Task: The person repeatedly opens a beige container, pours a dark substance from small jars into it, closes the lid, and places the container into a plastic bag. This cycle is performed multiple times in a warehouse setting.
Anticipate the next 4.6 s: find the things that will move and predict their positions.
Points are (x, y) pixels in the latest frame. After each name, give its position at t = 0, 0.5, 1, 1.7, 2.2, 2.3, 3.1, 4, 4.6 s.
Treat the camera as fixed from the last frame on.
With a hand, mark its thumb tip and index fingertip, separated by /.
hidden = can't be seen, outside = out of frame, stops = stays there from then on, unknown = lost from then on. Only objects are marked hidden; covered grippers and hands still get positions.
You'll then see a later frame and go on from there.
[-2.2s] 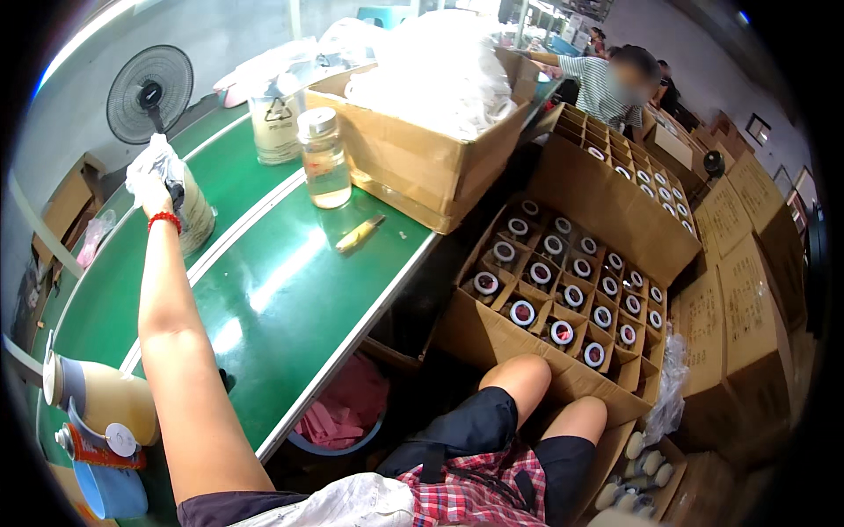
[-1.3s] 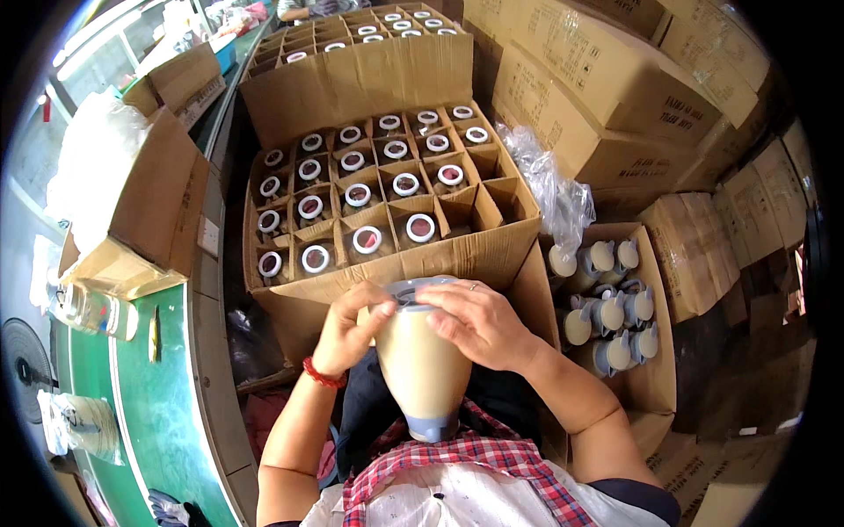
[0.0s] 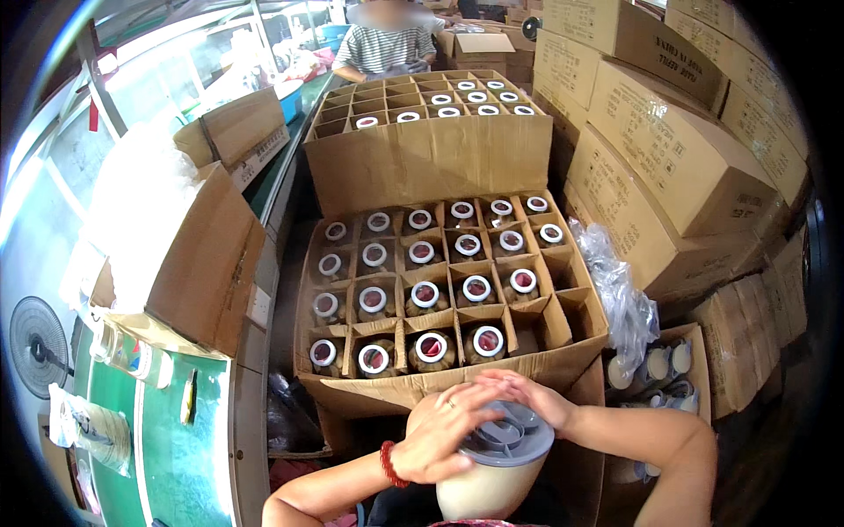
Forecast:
beige flask shell: (488, 481) (486, 486) (481, 475) (476, 474) (467, 460) stops
gray screw lid: (501, 432) (496, 433) (487, 425) (483, 423) (434, 354) (410, 325) (412, 356) (368, 334) (360, 341)
left hand: (467, 463)/(500, 409) (516, 487)/(545, 418) (457, 446)/(456, 396) (432, 421)/(458, 397) (400, 330)/(400, 329) (368, 320)/(378, 322) (401, 361)/(385, 342) (364, 348)/(378, 343) (381, 354)/(396, 363)
right hand: (508, 375)/(480, 377) (448, 345)/(429, 362) (491, 375)/(455, 380) (511, 406)/(477, 397) (454, 322)/(440, 319) (471, 322)/(461, 302) (436, 383)/(427, 322) (501, 354)/(494, 342) (503, 351)/(492, 339)

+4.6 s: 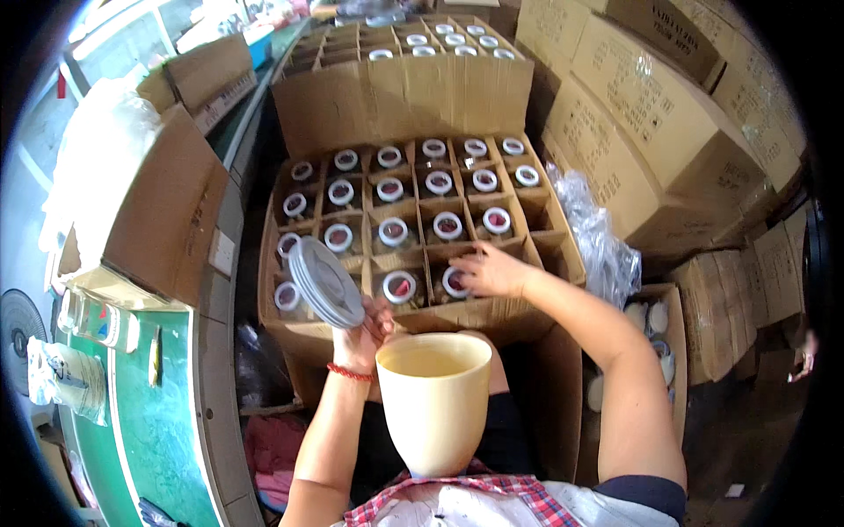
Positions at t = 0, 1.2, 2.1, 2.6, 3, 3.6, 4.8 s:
beige flask shell: (434, 402) (434, 402) (434, 402) (434, 402) (434, 402) (446, 419) (429, 424)
gray screw lid: (326, 282) (293, 264) (300, 277) (294, 309) (335, 294) (444, 348) (433, 360)
silvery glass liner with white ring: (456, 282) (375, 260) (446, 327) (439, 378) (438, 380) hidden hidden
left hand: (347, 296)/(364, 304) (320, 248)/(376, 225) (329, 293)/(363, 279) (285, 330)/(305, 314) (294, 333)/(288, 298) (390, 354)/(414, 356) (360, 352)/(389, 359)
right hand: (475, 294)/(463, 280) (405, 348)/(369, 293) (458, 331)/(436, 288) (454, 384)/(445, 356) (418, 360)/(444, 330) (503, 355)/(485, 352) (494, 353)/(476, 335)

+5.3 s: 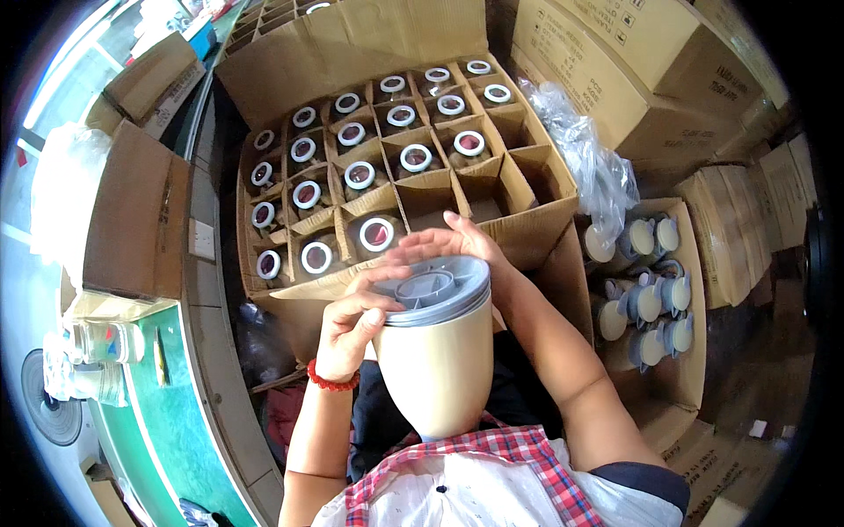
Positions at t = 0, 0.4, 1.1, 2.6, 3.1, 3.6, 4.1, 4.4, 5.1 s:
beige flask shell: (437, 369) (430, 376) (421, 374) (448, 372) (452, 371) (443, 367) (429, 372) (454, 376) (438, 381)
gray screw lid: (429, 289) (414, 306) (407, 307) (452, 292) (454, 294) (438, 300) (420, 309) (455, 305) (434, 315)
left hand: (381, 312)/(403, 314) (347, 297)/(379, 307) (335, 310)/(367, 315) (456, 326)/(457, 311) (466, 325)/(462, 312) (390, 312)/(407, 309) (351, 324)/(379, 327) (465, 346)/(471, 328) (420, 352)/(427, 346)
right hand: (446, 210)/(399, 243) (456, 272)/(432, 276) (459, 285)/(446, 277) (405, 245)/(370, 281) (421, 230)/(387, 275) (438, 237)/(411, 271) (442, 251)/(417, 273) (431, 253)/(391, 281) (421, 277)/(385, 296)

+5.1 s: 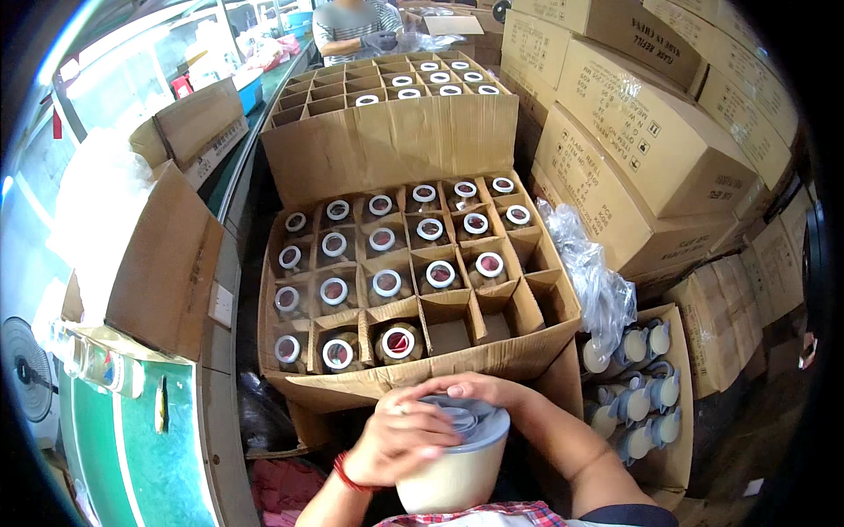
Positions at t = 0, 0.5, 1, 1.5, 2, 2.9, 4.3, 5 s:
beige flask shell: (451, 474) (446, 503) (457, 524) (454, 476) (454, 476) (454, 476) (130, 455) (82, 439)
gray screw lid: (459, 422) (453, 457) (485, 511) (487, 432) (487, 432) (487, 432) hidden hidden
clear plastic bag: hidden hidden hidden hidden (602, 317) (470, 359) (125, 460) (76, 434)
left hand: (446, 451)/(451, 446) (412, 402)/(427, 394) (408, 458)/(416, 456) (399, 472)/(394, 468) (359, 395)/(364, 386) (386, 430)/(394, 425) (120, 493)/(113, 474) (84, 384)/(80, 381)
right hand: (449, 389)/(410, 399) (472, 477)/(438, 464) (485, 519)/(512, 491) (535, 408)/(537, 402) (627, 291)/(619, 295) (507, 430)/(518, 432) (641, 404)/(650, 385) (683, 406)/(663, 372)

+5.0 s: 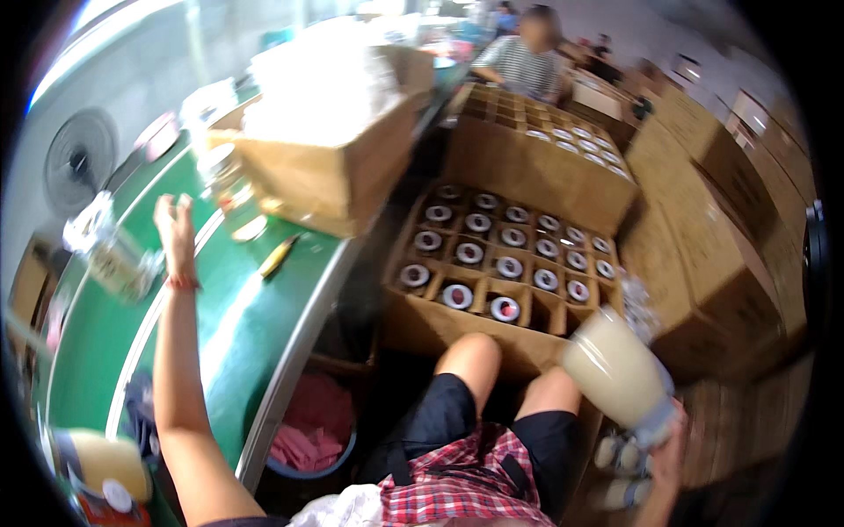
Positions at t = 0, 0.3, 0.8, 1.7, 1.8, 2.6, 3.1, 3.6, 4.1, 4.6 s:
beige flask shell: (620, 377) (484, 406) (522, 419) (528, 413) (528, 415) (530, 392) stops
gray screw lid: (588, 335) (503, 349) (543, 367) (546, 368) (548, 371) (552, 357) (551, 344) (413, 274) (437, 285) (480, 259)
silvery glass liner with white ring: (504, 310) (504, 310) (504, 310) (504, 310) (504, 310) (504, 310) (504, 310) (494, 314) (519, 290) (529, 297)
left hand: (181, 197)/(172, 194) (468, 345)/(476, 333) (515, 334)/(536, 350) (516, 333)/(531, 339) (514, 342)/(525, 349) (526, 303)/(523, 287) (562, 357)/(568, 319) (428, 297)/(440, 307) (456, 302)/(477, 306) (501, 274)/(533, 278)
right hand: (681, 417)/(670, 396) (507, 459)/(512, 436) (549, 386)/(534, 374) (563, 354)/(541, 353) (569, 335)/(544, 336) (574, 317)/(552, 320) (535, 310)/(506, 312) (505, 329)/(502, 319) (531, 295)/(535, 288) (572, 309)/(578, 268)

